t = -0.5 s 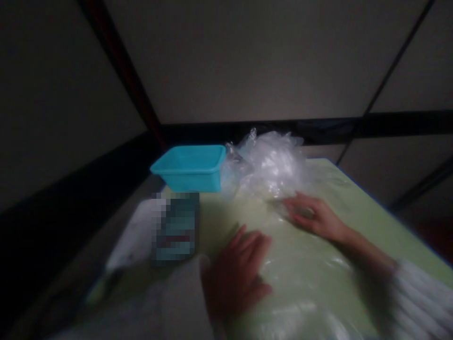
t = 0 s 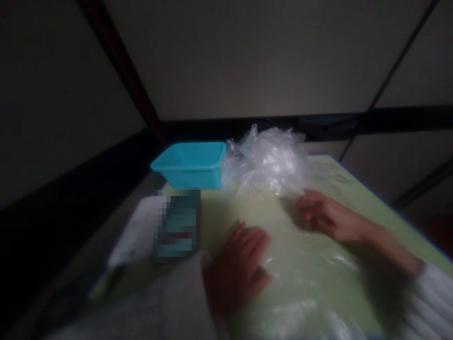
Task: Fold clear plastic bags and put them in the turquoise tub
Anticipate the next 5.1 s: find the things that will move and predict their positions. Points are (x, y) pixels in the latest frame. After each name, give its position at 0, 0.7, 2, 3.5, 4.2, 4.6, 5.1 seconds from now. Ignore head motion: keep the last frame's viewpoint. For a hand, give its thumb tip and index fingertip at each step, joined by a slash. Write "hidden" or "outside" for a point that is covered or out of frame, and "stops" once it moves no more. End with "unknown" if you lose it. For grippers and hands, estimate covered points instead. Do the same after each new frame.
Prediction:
clear plastic bag: (297, 266) (292, 264) (294, 263) (293, 264) (287, 241) stops
left hand: (272, 280)/(274, 242) (275, 293)/(267, 238) (253, 251)/(257, 220) (265, 337)/(257, 289) (256, 275)/(265, 249) (282, 329)/(290, 277) (283, 339)/(293, 279)
right hand: (306, 224)/(301, 229) (287, 261)/(269, 221) (302, 215)/(290, 202) (350, 330)/(362, 330) (314, 234)/(316, 238) (300, 261)/(300, 265) (305, 260)/(308, 258)

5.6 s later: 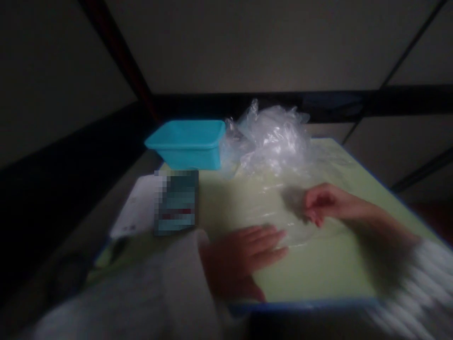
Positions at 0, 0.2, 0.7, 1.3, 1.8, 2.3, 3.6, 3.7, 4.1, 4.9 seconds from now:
clear plastic bag: (285, 215) (284, 215) (283, 221) (282, 236) stops
left hand: (275, 308)/(288, 252) (261, 273)/(272, 228) (262, 280)/(276, 241) (274, 321)/(296, 285) (274, 327)/(299, 295) (246, 215)/(250, 201) (246, 216)/(248, 200) (246, 216)/(248, 200) (246, 215)/(248, 199) (262, 275)/(273, 254)
right hand: (306, 218)/(311, 217) (301, 200)/(300, 202) (293, 207)/(286, 205) (289, 231)/(272, 222) (287, 216)/(274, 202) (291, 201)/(280, 191) (301, 190)/(288, 179) (298, 191)/(286, 180) (294, 189)/(284, 179) (301, 189)/(290, 188)

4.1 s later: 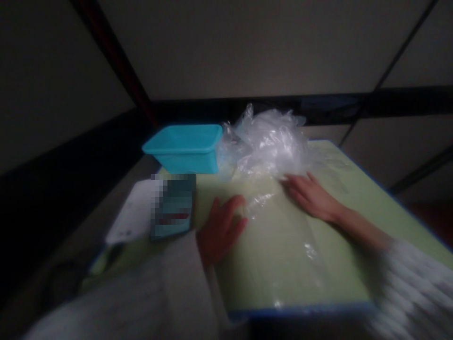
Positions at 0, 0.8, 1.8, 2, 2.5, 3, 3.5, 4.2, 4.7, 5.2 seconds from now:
left hand: (243, 219)/(246, 203) (257, 280)/(269, 258) (239, 211)/(238, 195) (246, 227)/(252, 200) (257, 246)/(258, 210) (245, 224)/(245, 200) (270, 290)/(287, 246) outside/(317, 319) (245, 210)/(246, 216) (246, 219)/(248, 225)
right hand: (291, 192)/(282, 182) (297, 192)/(287, 191) (278, 282)/(255, 272) (277, 248)/(257, 226) (276, 237)/(267, 198) (282, 220)/(275, 187) (281, 237)/(270, 195) (288, 269)/(266, 213) (303, 298)/(289, 269) (308, 322)/(274, 300)

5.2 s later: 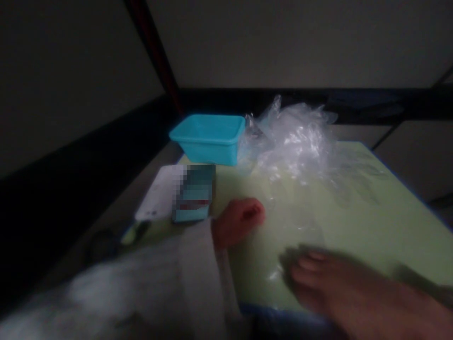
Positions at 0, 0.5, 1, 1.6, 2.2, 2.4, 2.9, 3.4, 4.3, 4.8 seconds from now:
clear plastic bag: (292, 236) (293, 234) (295, 220) (291, 208) (288, 209) (286, 210) (284, 206) stops
left hand: (262, 216)/(263, 222) (261, 216)/(263, 222) (258, 207)/(265, 222) (262, 214)/(261, 225) (262, 212)/(262, 222) (262, 213)/(262, 221) (260, 211)/(252, 187) (256, 212)/(262, 193) (276, 257)/(286, 222) (276, 257)/(287, 224)
right hand: (320, 330)/(285, 300) (332, 312)/(316, 318) (326, 242)/(323, 246) (323, 189)/(310, 195) (309, 216)/(304, 190) (308, 218)/(303, 193) (311, 208)/(310, 185) (314, 217)/(301, 194) (318, 206)/(321, 194) (317, 218)/(320, 209)

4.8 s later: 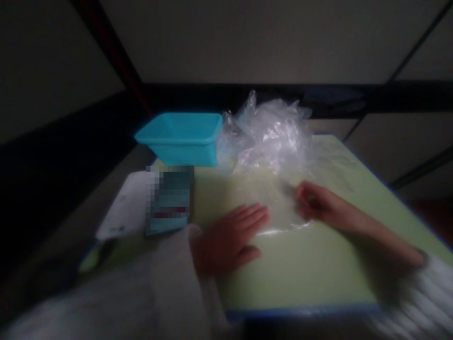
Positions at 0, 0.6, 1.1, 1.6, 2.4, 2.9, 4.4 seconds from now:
clear plastic bag: (271, 203) (272, 202) (269, 203) (272, 205) (278, 210) (279, 219) (270, 231)
left hand: (263, 257)/(271, 221) (268, 268)/(278, 228) (270, 280)/(276, 227) (259, 250)/(266, 219) (246, 219)/(249, 224) (248, 200)/(240, 199) (234, 207)/(236, 196)
right hand: (299, 211)/(301, 202) (298, 203)/(292, 200) (285, 222)/(275, 192) (306, 227)/(306, 232) (317, 202)/(310, 204) (300, 187)/(298, 182) (297, 250)/(280, 190)

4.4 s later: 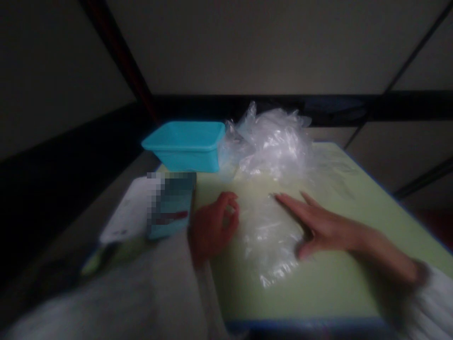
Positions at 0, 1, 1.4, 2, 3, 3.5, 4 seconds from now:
left hand: (235, 212)/(237, 201) (260, 254)/(257, 209) (259, 260)/(257, 208) (255, 229)/(254, 217) (239, 214)/(237, 203) stops

